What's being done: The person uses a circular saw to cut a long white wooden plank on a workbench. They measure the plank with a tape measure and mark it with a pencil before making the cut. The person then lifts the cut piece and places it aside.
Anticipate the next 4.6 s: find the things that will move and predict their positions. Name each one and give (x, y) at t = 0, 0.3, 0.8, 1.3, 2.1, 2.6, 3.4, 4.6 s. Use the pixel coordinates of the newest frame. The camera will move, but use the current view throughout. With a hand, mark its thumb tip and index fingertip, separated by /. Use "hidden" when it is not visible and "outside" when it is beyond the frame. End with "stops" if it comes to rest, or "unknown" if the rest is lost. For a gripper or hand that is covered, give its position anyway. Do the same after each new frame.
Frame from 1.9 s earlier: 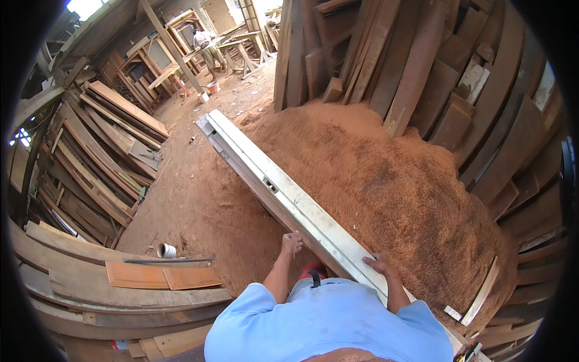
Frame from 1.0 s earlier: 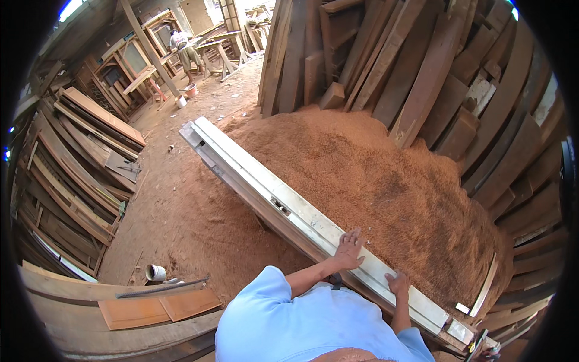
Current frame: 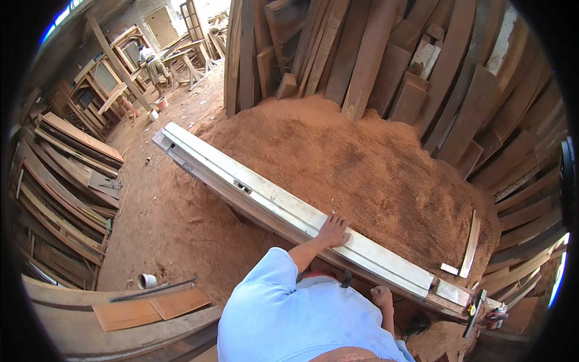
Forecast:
left hand: (349, 235)/(346, 221) (351, 226)/(343, 218) (346, 228)/(341, 221) (377, 300)/(376, 299) (343, 313)/(342, 309) (324, 303)/(324, 300) (326, 292)/(317, 300) (320, 297)/(316, 302)
right hand: (373, 290)/(375, 290) (384, 300)/(384, 302) (387, 308)/(383, 314) (393, 300)/(392, 308) (354, 310)/(359, 317) (330, 304)/(336, 311) (325, 300)/(330, 311) (323, 302)/(329, 310)

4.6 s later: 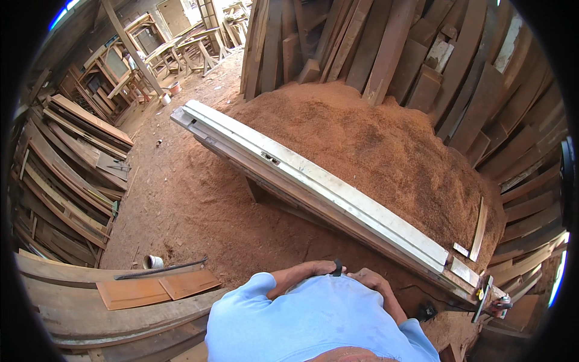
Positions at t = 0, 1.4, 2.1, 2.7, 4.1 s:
left hand: (345, 268)/(339, 276) (366, 281)/(358, 288) stops
right hand: (347, 274)/(351, 284) (360, 287)/(359, 298) stops

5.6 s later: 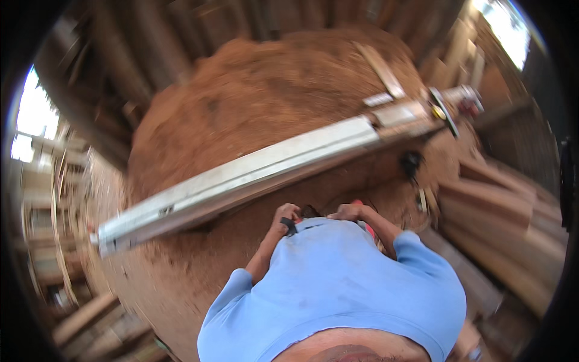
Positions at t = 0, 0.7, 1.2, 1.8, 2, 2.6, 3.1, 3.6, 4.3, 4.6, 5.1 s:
wooden T-shaped saw guide: (381, 71) (381, 71) (381, 71) (381, 71) (381, 71) (382, 73) (392, 42) (407, 106) (407, 102) stops
left hand: (297, 206)/(300, 209) (367, 174)/(365, 174) (374, 156)/(372, 151) (370, 121)/(366, 115) (370, 116)/(365, 107) (369, 116)/(366, 105) (387, 81)/(385, 81) (378, 156)/(377, 144) (392, 151)/(402, 135) stops
right hand: (329, 216)/(339, 222) (388, 194)/(384, 197) (421, 155)/(417, 159) (416, 127)/(415, 133) (417, 126)/(417, 133) (416, 126)/(416, 129) (418, 126)/(418, 134) (416, 134)/(412, 136) stops

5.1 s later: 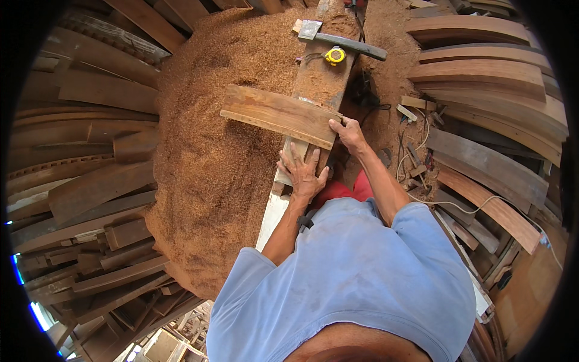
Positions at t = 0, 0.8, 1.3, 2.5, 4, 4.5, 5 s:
teal circular saw: (365, 91) (365, 91) (365, 91) hidden (414, 134) (367, 118) (362, 121)
left hand: (326, 171)/(319, 149) (320, 176)/(314, 152) (319, 185)/(314, 158) (327, 195)/(322, 173) (322, 167)/(313, 145) (321, 169)/(316, 146) (326, 167)/(292, 146)
right hand: (330, 121)/(328, 122) (335, 83)/(334, 72) (366, 112)/(367, 112) (383, 106)/(382, 104) (419, 144)/(418, 137) (378, 136)/(371, 121) (371, 138)/(367, 125)

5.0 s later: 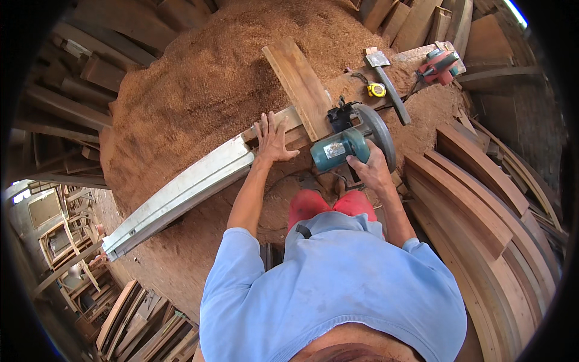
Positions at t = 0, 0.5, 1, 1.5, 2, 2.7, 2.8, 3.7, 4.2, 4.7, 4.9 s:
teal circular saw: (354, 143) (354, 143) (354, 142) (354, 142) (352, 140) (335, 145) (334, 143) (324, 127) (323, 124) (351, 144) (368, 153)
left hand: (295, 154)/(286, 117) (299, 153)/(303, 135) (298, 153)/(304, 136) (299, 154)/(304, 133) (299, 153)/(286, 121) (300, 153)/(286, 122) (301, 153)/(288, 121) (284, 136)/(289, 122) (283, 144)/(290, 121) (298, 154)/(285, 123) (297, 154)/(284, 123)
right hand: (351, 157)/(355, 148) (353, 157)/(355, 147) (352, 156)/(355, 146) (353, 156)/(355, 146) (353, 157)/(355, 146) (334, 162)/(335, 153) (333, 161)/(333, 152) (324, 144)/(323, 134) (323, 140)/(323, 131) (352, 160)/(352, 145) (369, 169)/(369, 156)

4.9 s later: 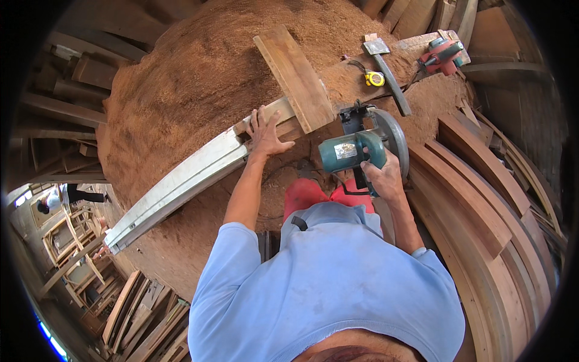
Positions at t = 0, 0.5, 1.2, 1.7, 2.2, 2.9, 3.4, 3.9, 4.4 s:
teal circular saw: (364, 147) (362, 141) (361, 143) (360, 142) (341, 136) (318, 128) (311, 118) (309, 112) (307, 107)
left hand: (291, 146)/(278, 114) (288, 147)/(275, 114) (288, 148)/(275, 114) (288, 147)/(276, 114) (292, 146)/(278, 113) (281, 136)/(283, 115) (279, 135)/(283, 115) (292, 149)/(282, 113) (295, 146)/(278, 112)
right hand: (364, 165)/(365, 150) (359, 156)/(360, 146) (359, 159)/(361, 149) (359, 157)/(361, 149) (341, 154)/(342, 142) (321, 149)/(318, 137) (315, 137)/(312, 127) (312, 131)/(309, 120) (309, 125)/(308, 116)

